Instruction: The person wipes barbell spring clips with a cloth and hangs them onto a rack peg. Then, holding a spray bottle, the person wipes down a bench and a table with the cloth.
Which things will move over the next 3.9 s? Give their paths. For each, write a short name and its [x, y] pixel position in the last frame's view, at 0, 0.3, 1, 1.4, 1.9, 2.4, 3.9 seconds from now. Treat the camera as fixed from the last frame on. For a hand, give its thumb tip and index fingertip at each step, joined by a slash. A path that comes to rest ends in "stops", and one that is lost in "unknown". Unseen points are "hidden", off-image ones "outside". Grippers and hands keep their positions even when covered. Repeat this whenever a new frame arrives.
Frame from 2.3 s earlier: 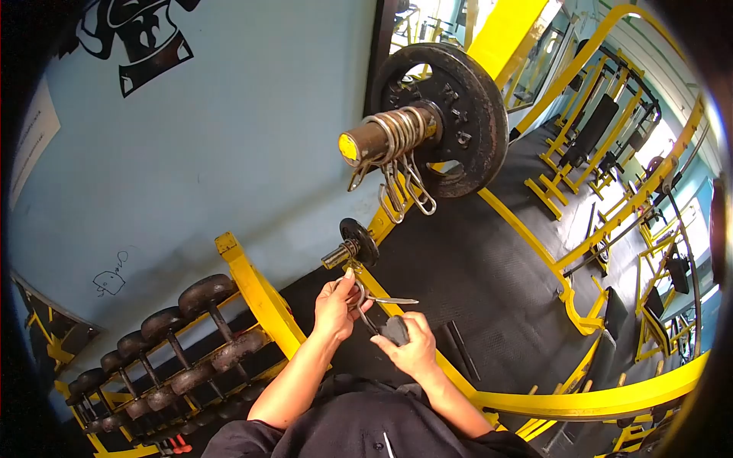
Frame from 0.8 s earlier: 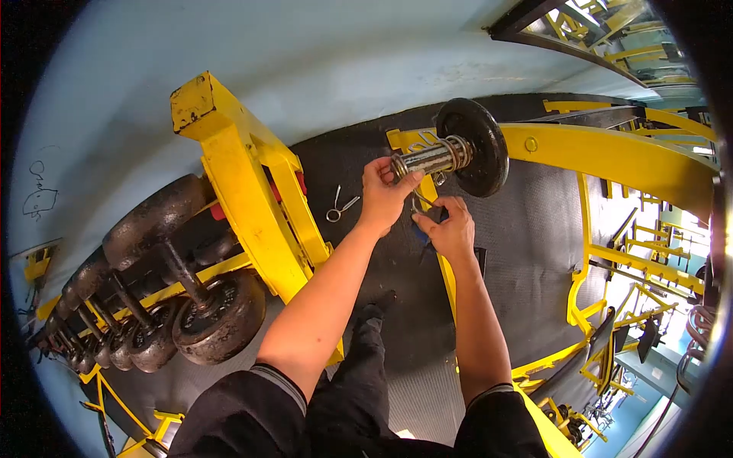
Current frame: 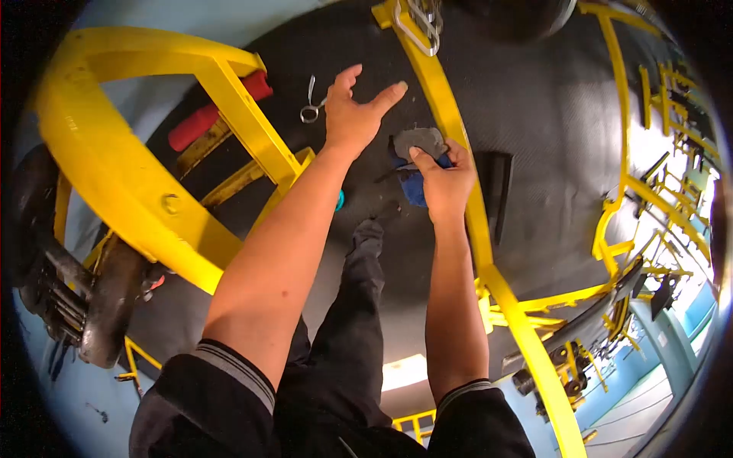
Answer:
metal spring clip: [312, 105] [312, 105] [312, 114] [411, 204] [596, 432] hidden hidden
gray and blue cloth: [418, 158] [396, 191] [400, 205] [457, 239] [560, 428] hidden outside
left hand: [400, 90]/[357, 70] [359, 164]/[334, 141] [316, 128]/[308, 124] [402, 208]/[401, 211] [578, 427]/[569, 417] unknown
right hand: [415, 151]/[440, 140] [406, 194]/[409, 190] [405, 210]/[406, 205] [462, 255]/[465, 245] outside/[532, 446] unknown

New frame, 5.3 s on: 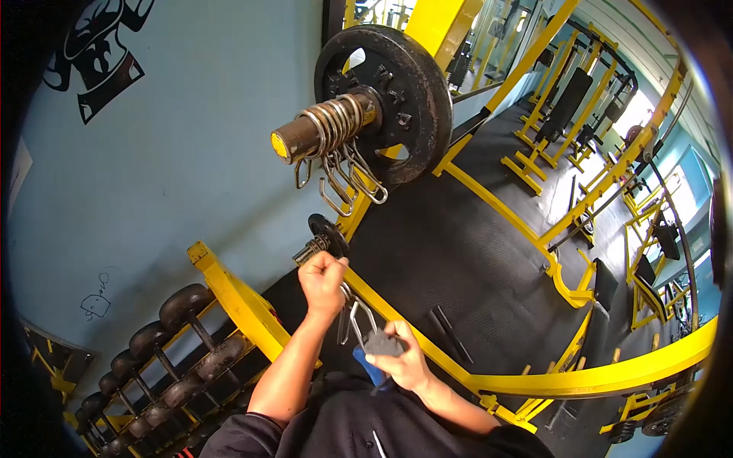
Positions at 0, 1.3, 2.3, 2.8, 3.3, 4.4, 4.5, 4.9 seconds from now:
metal spring clip: [353, 314] [319, 288] [307, 273] [322, 262] [321, 259] hidden hidden hidden
gray and blue cloth: [379, 353] [332, 340] [317, 296] [324, 287] [348, 333] [391, 370] [392, 369] [406, 379]
blue spray bottle: hidden hidden hidden hidden hidden [337, 379] [344, 373] [386, 366]
left hand: [346, 262]/[338, 278] [313, 276]/[309, 266] [303, 272]/[291, 270] [310, 265]/[303, 260] [333, 281]/[310, 283] [344, 374]/[342, 369] [352, 371]/[350, 358] [393, 368]/[394, 359]
right hand: [369, 358]/[385, 337] [315, 329]/[322, 298] [313, 293]/[317, 280] [320, 288]/[325, 271] [344, 317]/[355, 312] [387, 369]/[391, 367] [388, 367]/[392, 366] [403, 376]/[409, 376]

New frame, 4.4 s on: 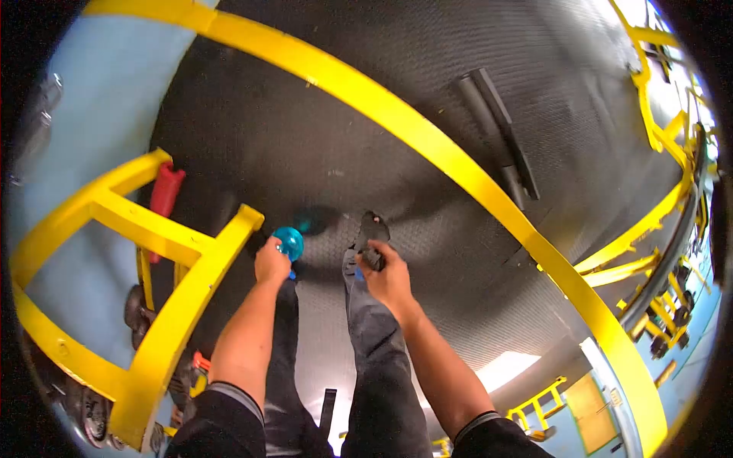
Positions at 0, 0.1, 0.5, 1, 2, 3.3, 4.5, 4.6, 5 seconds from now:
gray and blue cloth: [369, 256] [369, 265] [391, 358] outside outside outside outside outside outside
blue spray bottle: [287, 246] [294, 240] [371, 302] outside outside outside outside stops
left hand: [285, 256]/[279, 244] [291, 259]/[281, 230] [353, 329]/[353, 298] outside outside outside outside outside outside
right hand: [358, 259]/[370, 245] [357, 267]/[370, 251] [378, 363]/[399, 342] outside outside outside outside outside outside

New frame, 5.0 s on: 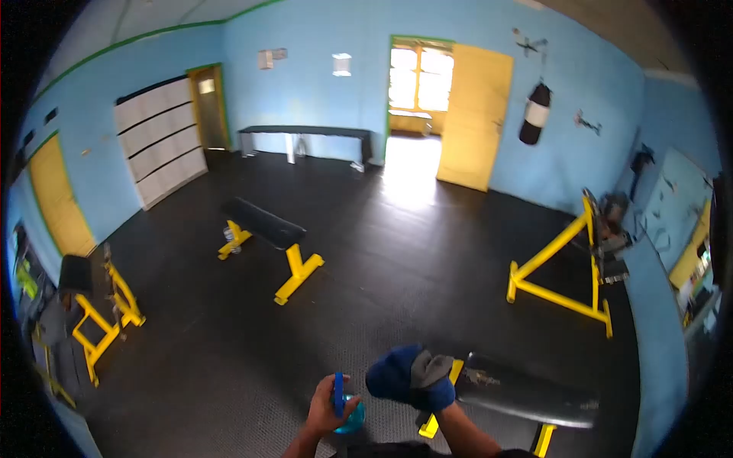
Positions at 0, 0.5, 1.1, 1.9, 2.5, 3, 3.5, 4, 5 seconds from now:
gray and blue cloth: [412, 378] [405, 292] [393, 226] [354, 149] [347, 141] [377, 131] [406, 140] [428, 122] [429, 113]
blue spray bottle: [347, 409] [356, 290] [350, 213] [336, 160] [332, 133] [365, 130] [395, 125] [412, 122] [418, 115]
left hand: [362, 402]/[344, 379] [364, 283]/[357, 272] [356, 207]/[348, 204] [339, 161]/[330, 153] [335, 134]/[335, 129] [368, 130]/[371, 130] [398, 125]/[401, 125] [414, 121]/[416, 122] [420, 114]/[418, 114]
right hand: [403, 378]/[406, 361] [394, 295]/[394, 284] [387, 222]/[387, 219] [356, 145]/[356, 148] [346, 143]/[346, 145] [374, 132]/[376, 132] [405, 141]/[408, 141] [430, 121]/[428, 122] [432, 112]/[429, 113]

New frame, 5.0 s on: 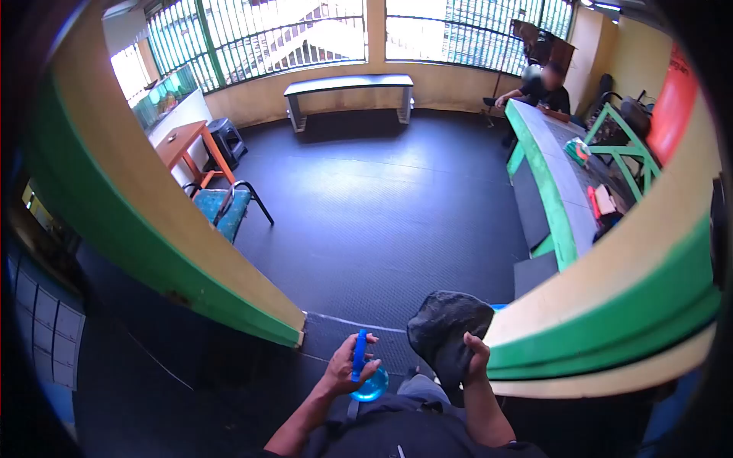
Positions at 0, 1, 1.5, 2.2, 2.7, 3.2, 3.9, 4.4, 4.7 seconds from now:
gray and blue cloth: [447, 332] [385, 137] [388, 95] [402, 68] [421, 76] [418, 87] [408, 91] stops
blue spray bottle: [366, 374] [354, 157] [359, 103] [375, 70] [397, 72] stops
left hand: [379, 364]/[371, 340] [358, 150]/[352, 144] [362, 99]/[358, 98] [380, 68]/[379, 68] [401, 73]/[401, 73] [407, 79]/[407, 80] [404, 76]/[404, 76] stops
right hand: [469, 334]/[448, 321] [392, 131]/[383, 133] [394, 93]/[388, 93] [406, 66]/[404, 68] [424, 75]/[422, 76] [415, 85]/[413, 87] [401, 90]/[401, 86] [405, 81]/[406, 79] [407, 88]/[407, 85]

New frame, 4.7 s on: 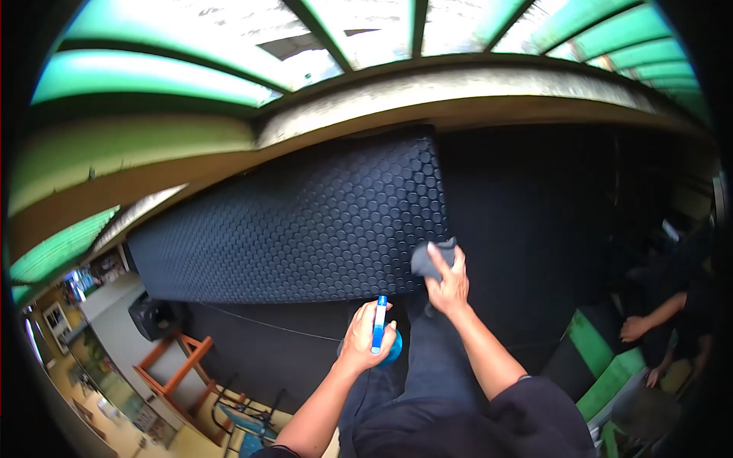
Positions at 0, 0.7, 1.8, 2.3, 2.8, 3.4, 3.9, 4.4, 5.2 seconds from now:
gray and blue cloth: [433, 259] [393, 208] [345, 252] [309, 274] [265, 284] [251, 284] [214, 294] [192, 232] [202, 284]
blue spray bottle: [386, 338] [372, 326] [273, 350] [265, 350] [243, 342] [236, 343] [220, 343] [202, 321] [182, 325]
left hand: [393, 325]/[386, 305] [378, 322]/[373, 311] [278, 345]/[267, 331] [265, 346]/[259, 334] [242, 337]/[236, 326] [232, 337]/[226, 327] [218, 336]/[212, 327] [201, 315]/[198, 307] [179, 319]/[178, 311]
right hand: [428, 273]/[429, 244] [398, 229]/[369, 205] [348, 264]/[332, 244] [321, 286]/[300, 271] [277, 303]/[264, 288] [262, 302]/[255, 291] [225, 306]/[210, 300] [194, 240]/[186, 223] [215, 303]/[203, 294]

